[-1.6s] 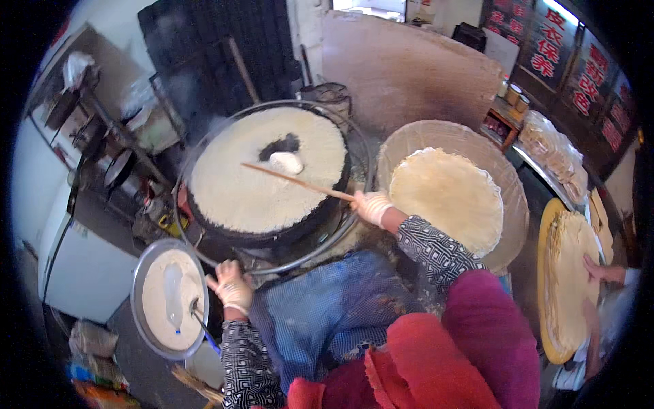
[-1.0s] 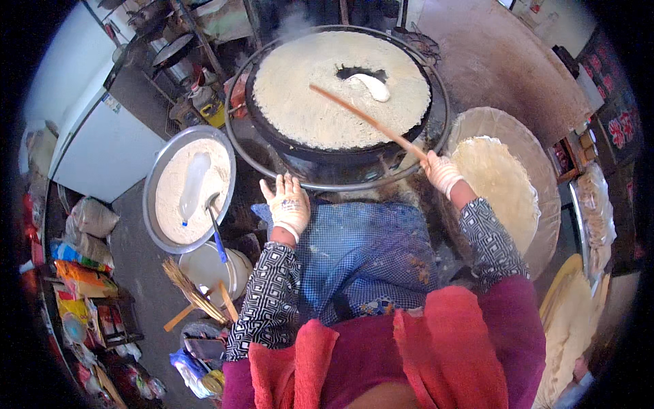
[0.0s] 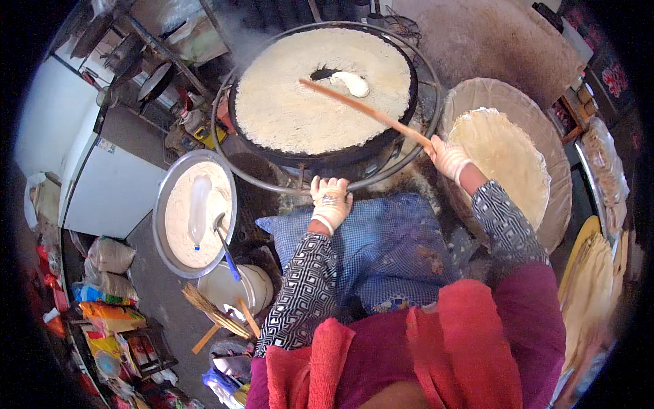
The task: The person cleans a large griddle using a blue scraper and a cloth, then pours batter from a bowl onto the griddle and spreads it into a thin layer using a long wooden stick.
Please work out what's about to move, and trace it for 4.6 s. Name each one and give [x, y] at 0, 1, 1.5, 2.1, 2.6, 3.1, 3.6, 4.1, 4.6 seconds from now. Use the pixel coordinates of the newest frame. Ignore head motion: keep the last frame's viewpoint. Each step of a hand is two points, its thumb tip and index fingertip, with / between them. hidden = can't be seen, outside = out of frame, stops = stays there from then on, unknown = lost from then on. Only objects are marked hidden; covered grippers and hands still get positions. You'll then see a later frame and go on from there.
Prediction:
thin wooden spreading stick: [368, 112] [343, 104] [374, 132] [358, 123] [359, 139] [336, 131] [333, 137] [349, 152] [342, 120]
metal ladle with blue handle: [226, 245] [226, 245] [226, 245] [226, 245] [218, 243] [219, 241] [194, 225] [300, 98] [259, 136]
left hand: [350, 196]/[345, 182] [251, 179]/[253, 182] [249, 178]/[250, 179] [390, 237]/[382, 211] [245, 266]/[229, 256] [237, 266]/[221, 258] [233, 262]/[213, 250] [317, 134]/[301, 119] [265, 153]/[274, 156]
right hand: [429, 148]/[435, 144] [390, 146]/[394, 142] [396, 182]/[393, 172] [376, 159]/[374, 150] [372, 168]/[366, 158] [356, 165]/[351, 158] [353, 181]/[347, 173] [367, 198]/[358, 190] [372, 181]/[367, 172]

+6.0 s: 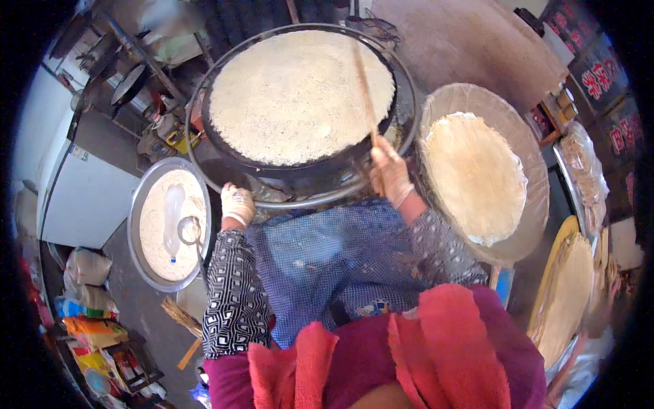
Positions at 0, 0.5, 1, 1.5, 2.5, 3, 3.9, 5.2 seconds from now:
thin wooden spreading stick: [366, 97] [372, 113] [274, 159] [300, 145] [303, 137] [350, 102] [371, 74] [235, 362]
left hand: [253, 203]/[249, 200] [319, 251]/[306, 222] [307, 258]/[289, 233] [253, 209]/[237, 183] [318, 209]/[308, 200] [353, 207]/[340, 192] [232, 194]/[233, 195] [348, 233]/[346, 230]
right hand: [368, 158]/[369, 142] [372, 168]/[369, 154] [314, 214]/[311, 198] [341, 193]/[334, 181] [353, 176]/[347, 170] [381, 148]/[378, 135] [414, 117]/[410, 106] [263, 327]/[271, 334]

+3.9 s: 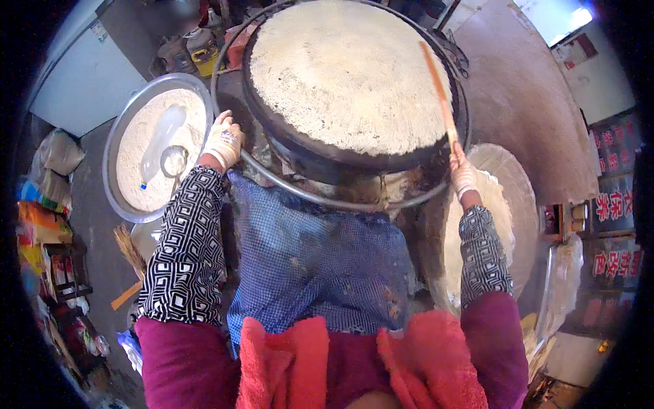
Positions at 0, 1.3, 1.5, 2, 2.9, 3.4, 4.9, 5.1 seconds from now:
thin wooden spreading stick: [441, 97] [181, 343] [158, 327] [156, 348] hidden hidden hidden hidden
long wide wooden slat: [190, 303] [190, 303] [190, 303] [250, 320] [382, 204] [331, 190] [377, 149] [464, 136]
left hand: [239, 141]/[240, 143] [342, 239]/[341, 234] [348, 244]/[347, 237] [348, 256]/[347, 243] [390, 242]/[410, 191] [332, 180]/[339, 138] [270, 178]/[262, 151] [306, 197]/[294, 179]
right hand: [454, 158]/[456, 145] [224, 317]/[227, 320] [212, 343]/[199, 341] [431, 400]/[403, 382] [390, 320]/[401, 294] [371, 281]/[363, 253] [413, 232]/[420, 211] [450, 208]/[455, 194]

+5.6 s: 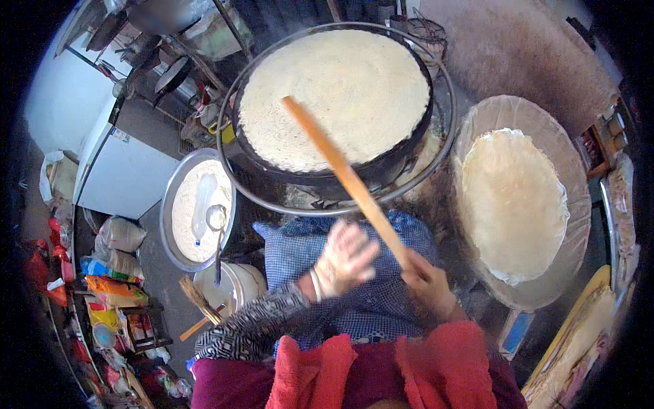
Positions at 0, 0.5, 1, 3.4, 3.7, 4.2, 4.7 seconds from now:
long wide wooden slat: [349, 182] [392, 171] [287, 179] [382, 180] [371, 170] [283, 188] [377, 180]
left hand: [372, 275]/[376, 245] [385, 158]/[384, 121] [277, 171]/[263, 142] [384, 197]/[378, 142] [364, 153]/[361, 123] [266, 171]/[256, 145] [373, 168]/[370, 126]
right hand: [401, 278]/[404, 252] [403, 259]/[405, 238] [329, 243]/[329, 223] [418, 296]/[429, 271] [393, 253]/[392, 235] [327, 245]/[326, 225] [385, 277]/[394, 255]

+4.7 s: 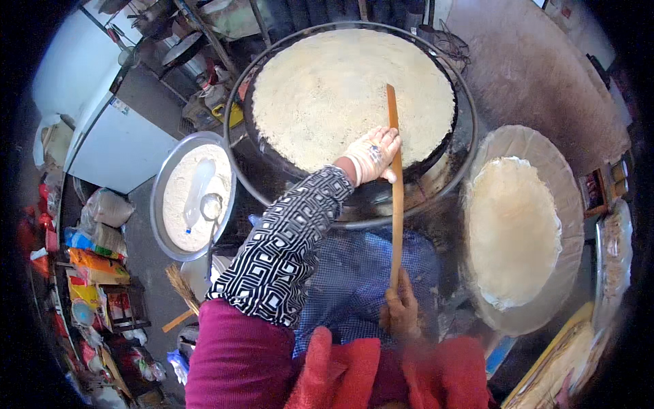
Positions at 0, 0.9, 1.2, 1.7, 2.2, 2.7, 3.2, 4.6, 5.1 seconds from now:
long wide wooden slat: [396, 194] [395, 152] [415, 138] [265, 297] hidden hidden hidden [210, 336] [210, 336]
blue scraper: [499, 355] [499, 355] [499, 355] [499, 355] [499, 355] [499, 355] [503, 348] [358, 195] [344, 183]
left hand: [393, 181]/[396, 137] [277, 208]/[272, 191] [357, 225]/[343, 217] [373, 262]/[369, 256] [294, 231]/[281, 215] [292, 225]/[280, 208] [289, 227]/[276, 212] [291, 240]/[275, 223] [248, 184]/[250, 181]
right hand: [390, 292]/[400, 271] [441, 228]/[447, 208] [445, 211]/[445, 196] [307, 343]/[292, 316] [408, 305]/[423, 287] [474, 346]/[496, 353] [485, 353]/[497, 362] [377, 194]/[365, 186] [375, 181]/[366, 176]

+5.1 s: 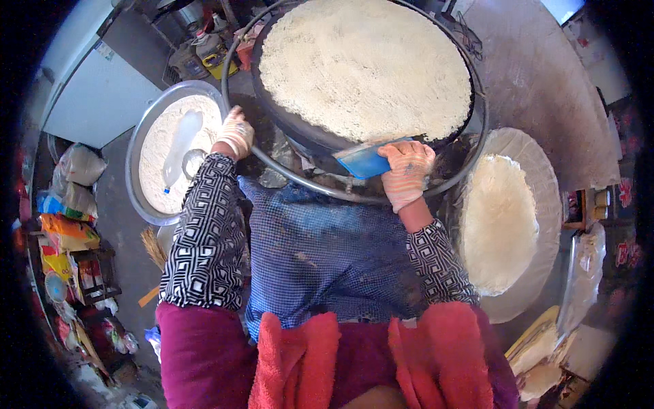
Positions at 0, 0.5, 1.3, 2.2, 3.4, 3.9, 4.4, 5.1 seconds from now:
blue scraper: [370, 160] [359, 161] [361, 153] [327, 128] [310, 105] [313, 100] [315, 82] [315, 70]
large thin pancake: [365, 70] [365, 70] [365, 70] [365, 70] [362, 58] [370, 58] [376, 57] [373, 48]
left hand: [240, 142]/[241, 139] [402, 285]/[410, 264] [307, 220]/[291, 189] [274, 196]/[258, 173] [403, 261]/[407, 243] [303, 218]/[279, 194] [302, 218]/[280, 195] [319, 205]/[303, 198]
right hand: [390, 160]/[382, 153] [380, 153]/[376, 151] [383, 146]/[382, 140] [356, 131]/[344, 120] [338, 111]/[329, 98] [332, 105]/[331, 96] [329, 89]/[329, 86] [334, 79]/[334, 77]

